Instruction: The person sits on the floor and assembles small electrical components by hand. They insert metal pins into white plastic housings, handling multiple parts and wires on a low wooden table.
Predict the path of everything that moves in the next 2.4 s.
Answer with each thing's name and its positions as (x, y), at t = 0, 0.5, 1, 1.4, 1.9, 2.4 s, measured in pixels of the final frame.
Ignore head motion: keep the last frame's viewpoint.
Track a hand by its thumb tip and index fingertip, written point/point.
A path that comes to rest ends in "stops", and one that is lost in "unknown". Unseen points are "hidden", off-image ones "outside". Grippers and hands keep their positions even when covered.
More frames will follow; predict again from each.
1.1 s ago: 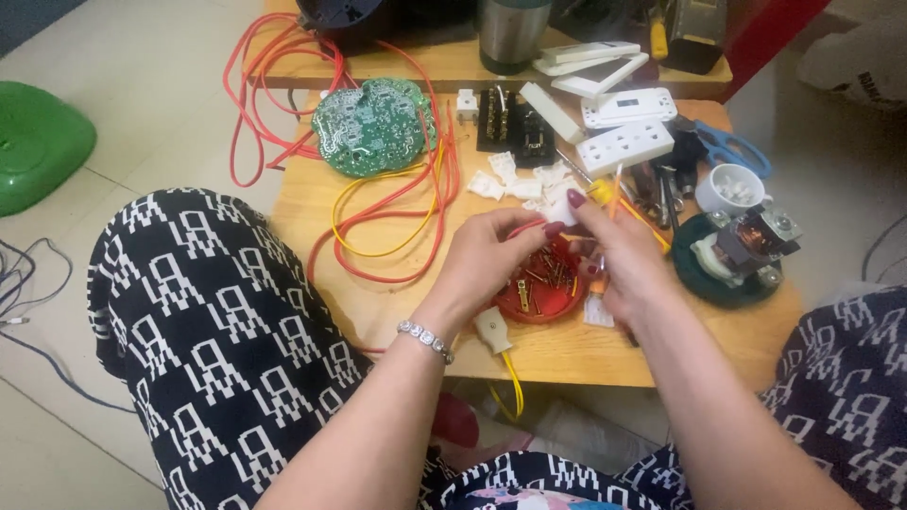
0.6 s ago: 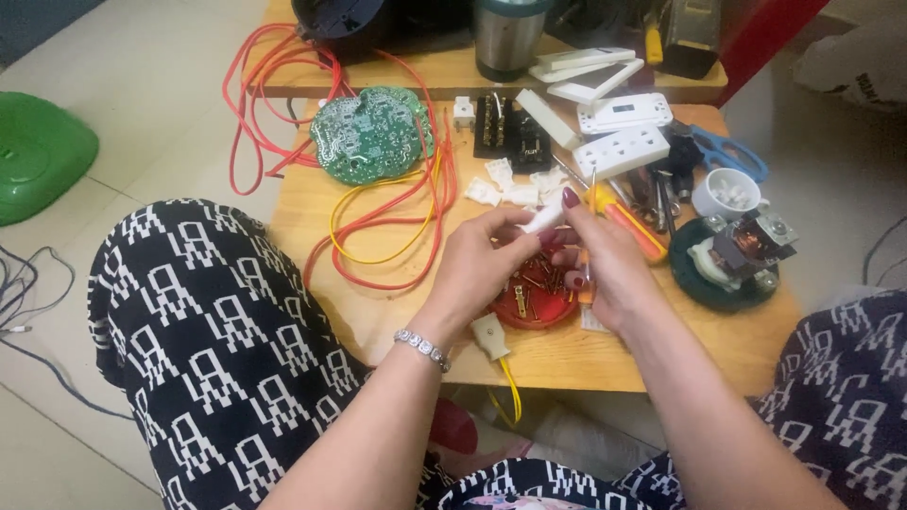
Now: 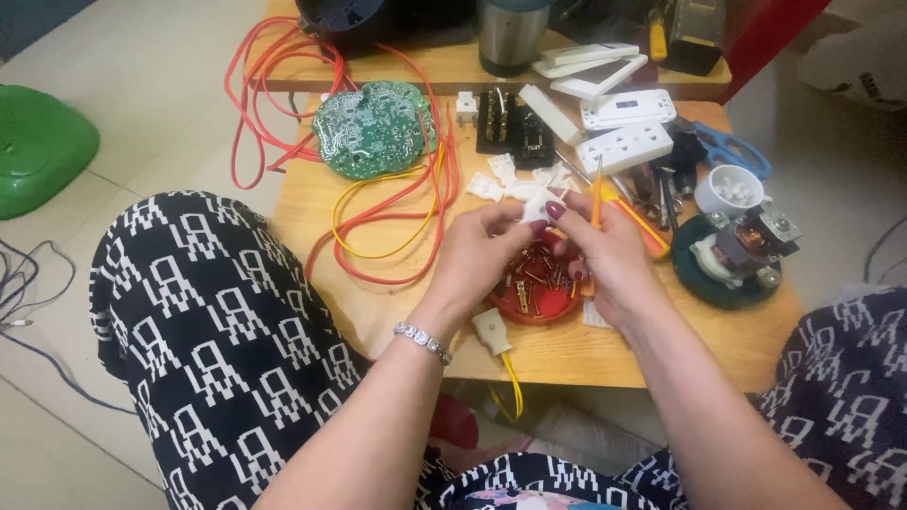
small white electrical plug: (539, 208) (500, 185) (488, 189) (490, 191) (492, 196) (498, 205)
thin orange screwdriver: (595, 210) (559, 211) (523, 221) (521, 221) (520, 223) (522, 230)
left hand: (530, 231)/(522, 214) (505, 208)/(489, 194) (500, 210)/(480, 196) (501, 212)/(483, 194) (493, 217)/(489, 195) (495, 225)/(496, 205)
right hand: (549, 207)/(560, 203) (551, 234)/(546, 204) (541, 246)/(526, 213) (540, 246)/(524, 218) (542, 245)/(528, 225) (542, 245)/(523, 230)

